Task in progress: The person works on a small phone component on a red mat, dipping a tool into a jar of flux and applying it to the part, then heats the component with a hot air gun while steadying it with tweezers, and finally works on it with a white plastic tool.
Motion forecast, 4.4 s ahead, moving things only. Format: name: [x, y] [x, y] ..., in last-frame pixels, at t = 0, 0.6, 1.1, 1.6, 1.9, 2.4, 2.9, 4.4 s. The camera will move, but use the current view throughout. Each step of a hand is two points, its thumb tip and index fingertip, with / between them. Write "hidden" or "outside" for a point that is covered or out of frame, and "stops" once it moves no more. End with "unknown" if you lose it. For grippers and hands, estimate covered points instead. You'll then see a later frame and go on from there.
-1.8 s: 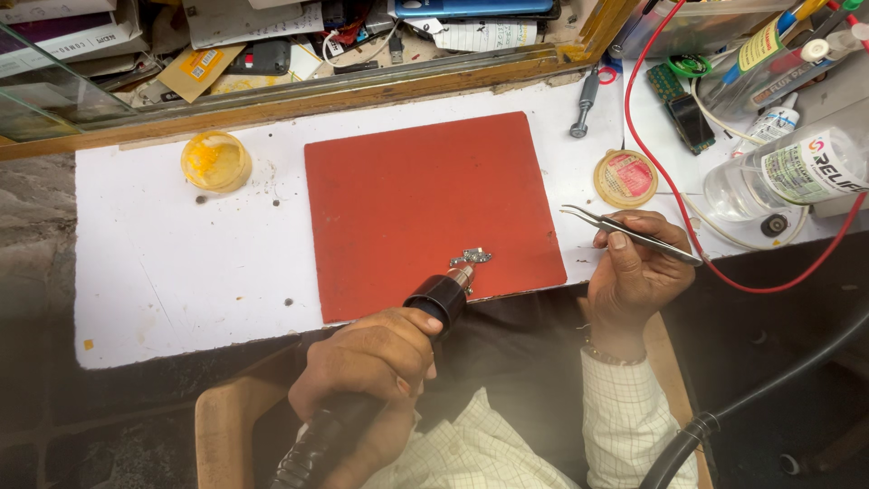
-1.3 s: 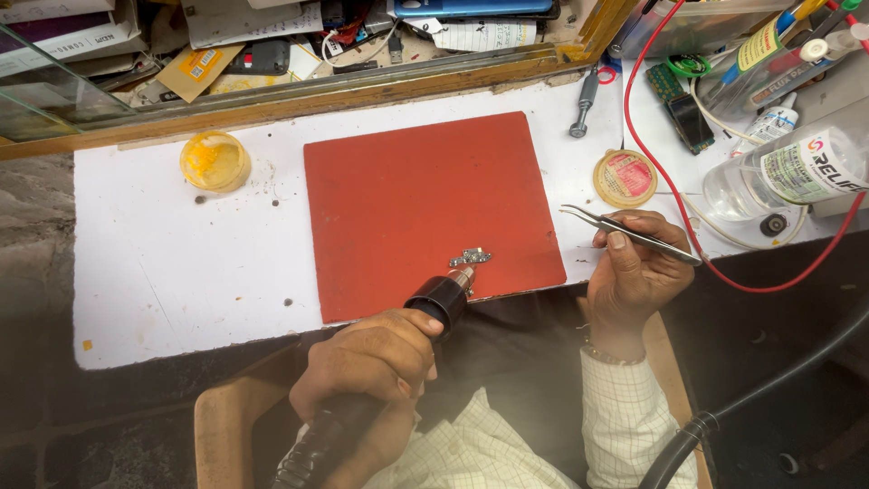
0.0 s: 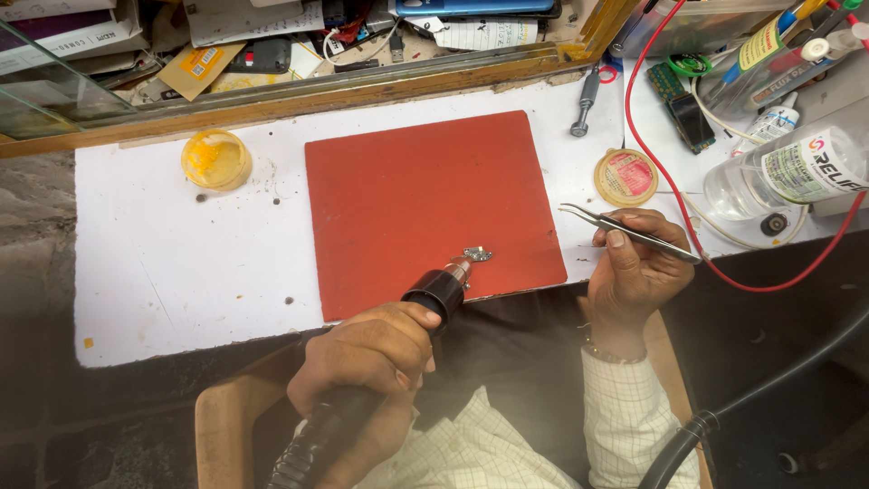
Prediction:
black hot air gun: [428, 303] [435, 307] [431, 304] [431, 306] [430, 300] [434, 299] [432, 300] [418, 319]
curved metal tweezers: [633, 234] [633, 234] [632, 234] [631, 235] [631, 235] [632, 236] [629, 235] [541, 268]
left hand: [433, 358]/[394, 379] [431, 360]/[397, 380] [430, 354]/[396, 376] [431, 353]/[397, 377] [428, 352]/[397, 375] [432, 344]/[401, 368] [432, 347]/[401, 371] [398, 421]/[379, 412]
right hand: [614, 232]/[636, 221] [615, 232]/[637, 221] [615, 232]/[636, 222] [614, 234]/[636, 224] [614, 234]/[636, 223] [615, 234]/[636, 224] [610, 234]/[630, 223] [532, 272]/[545, 262]

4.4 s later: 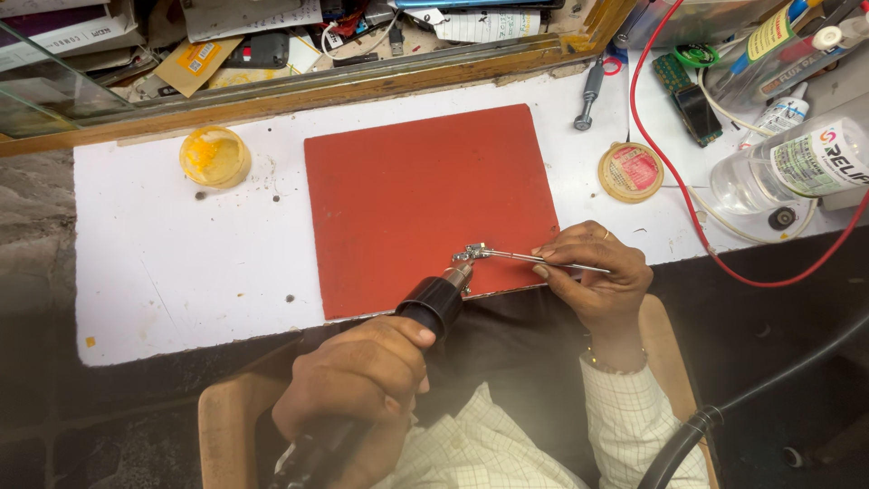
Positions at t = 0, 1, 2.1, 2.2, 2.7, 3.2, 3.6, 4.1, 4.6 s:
black hot air gun: [424, 314] [415, 324] [425, 316] [425, 316] [409, 321] [390, 329] [380, 339] [442, 297] [688, 277]
curved metal tweezers: [546, 261] [545, 262] [544, 264] [544, 264] [557, 249] [566, 216] [612, 207] [653, 333] hidden
tiny metallic component: hidden hidden hidden hidden [491, 238] [504, 213] stops
left hand: [405, 416]/[385, 408] [378, 446]/[378, 428] [370, 457]/[387, 414] [366, 458]/[387, 415] [334, 473]/[372, 425] [343, 470]/[350, 437] [365, 461]/[345, 446] outside/[530, 368] [786, 409]/[824, 411]
right hand: [537, 266]/[549, 255] [536, 266]/[549, 255] [535, 269]/[546, 258] [535, 269]/[546, 258] [548, 252]/[563, 241] [558, 226]/[569, 210] [600, 218]/[621, 202] [660, 345]/[666, 334] outside

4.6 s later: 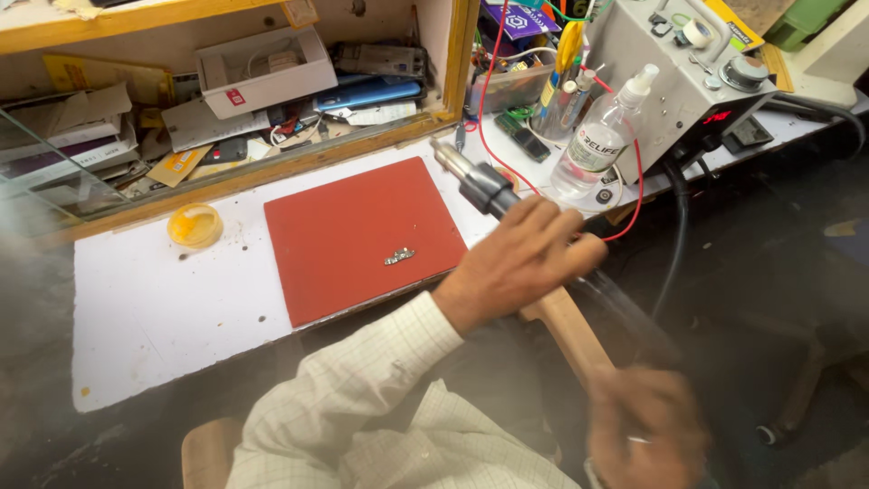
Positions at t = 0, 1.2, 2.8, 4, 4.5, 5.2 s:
black hot air gun: [497, 197] [816, 116] hidden hidden hidden hidden
left hand: [573, 258]/[581, 246] [454, 361]/[454, 330] [385, 276]/[378, 268] stops
right hand: [590, 371]/[603, 365] [785, 187]/[800, 188] [754, 230]/[690, 257] [463, 232]/[458, 218] stops

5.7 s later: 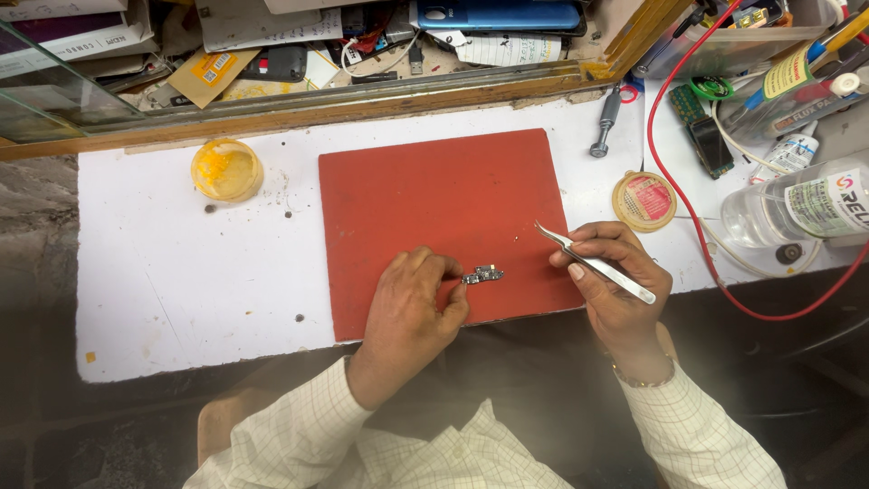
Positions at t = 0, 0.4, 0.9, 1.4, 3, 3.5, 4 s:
curved metal tweezers: [595, 265] [594, 258] [612, 242] [570, 223] [567, 240] stops
right hand: [573, 265]/[576, 248] [580, 263]/[581, 243] [598, 243]/[606, 226] [577, 239]/[574, 220] unknown

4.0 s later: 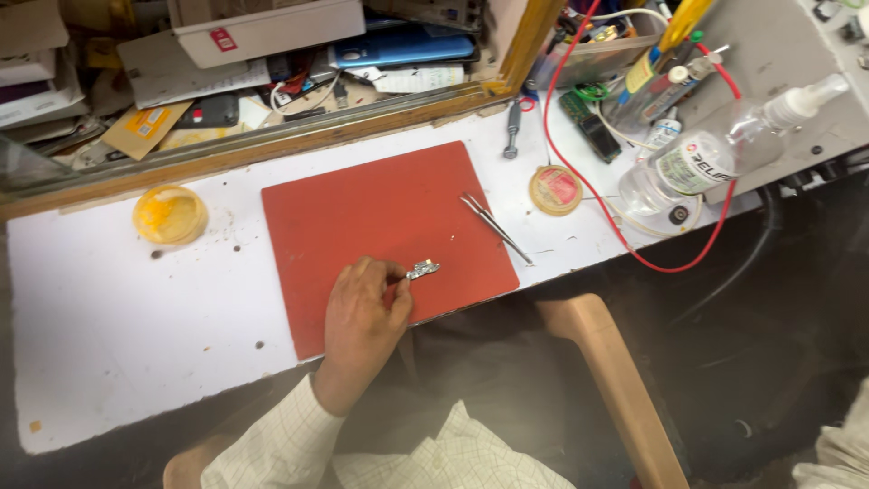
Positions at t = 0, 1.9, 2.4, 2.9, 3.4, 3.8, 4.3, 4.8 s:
white toothbrush: hidden hidden [510, 425] [464, 451] [483, 306] [470, 281] [461, 292] [459, 286]
left hand: [401, 283]/[395, 277] [397, 287]/[395, 278] [408, 296]/[401, 280] [406, 292]/[399, 277] [408, 301]/[408, 271] [406, 309]/[408, 275] [407, 311]/[406, 275] [405, 297]/[399, 276]
right hand: [821, 6]/[805, 3] [817, 173]/[796, 186] [508, 441]/[496, 408] [484, 476]/[468, 441] [507, 359]/[498, 314] [494, 334]/[472, 289] stops

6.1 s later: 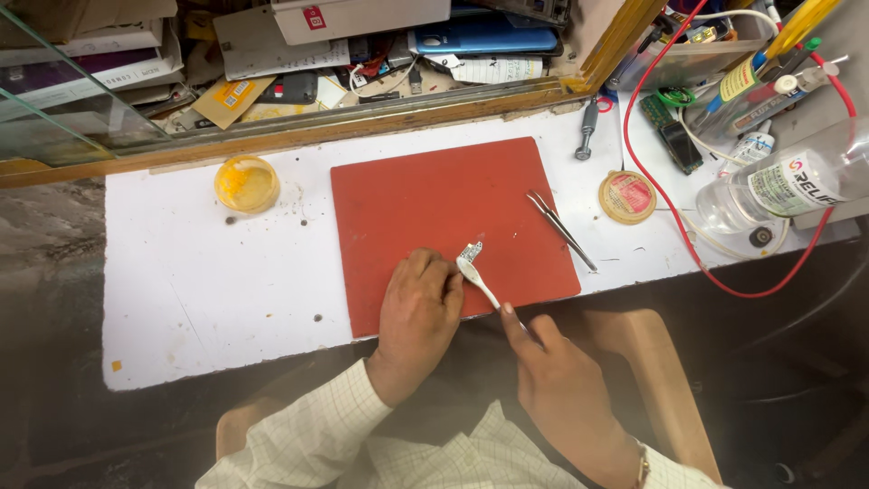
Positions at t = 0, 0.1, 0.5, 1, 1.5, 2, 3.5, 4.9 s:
white toothbrush: [494, 302] [497, 304] [511, 312] [509, 304] [554, 300] [556, 297] [493, 294] [501, 289]
left hand: [455, 278]/[453, 272] [454, 276]/[452, 272] [447, 278]/[448, 273] [456, 280]/[450, 254] [460, 259]/[456, 255] [460, 257]/[457, 254] [447, 288]/[456, 257] [445, 294]/[452, 260]
right hand: [525, 350]/[507, 299] [528, 362]/[508, 312] [545, 353]/[524, 311] [534, 340]/[519, 304] [574, 344]/[567, 305] [574, 339]/[569, 301] [524, 345]/[512, 293] [527, 336]/[512, 292]

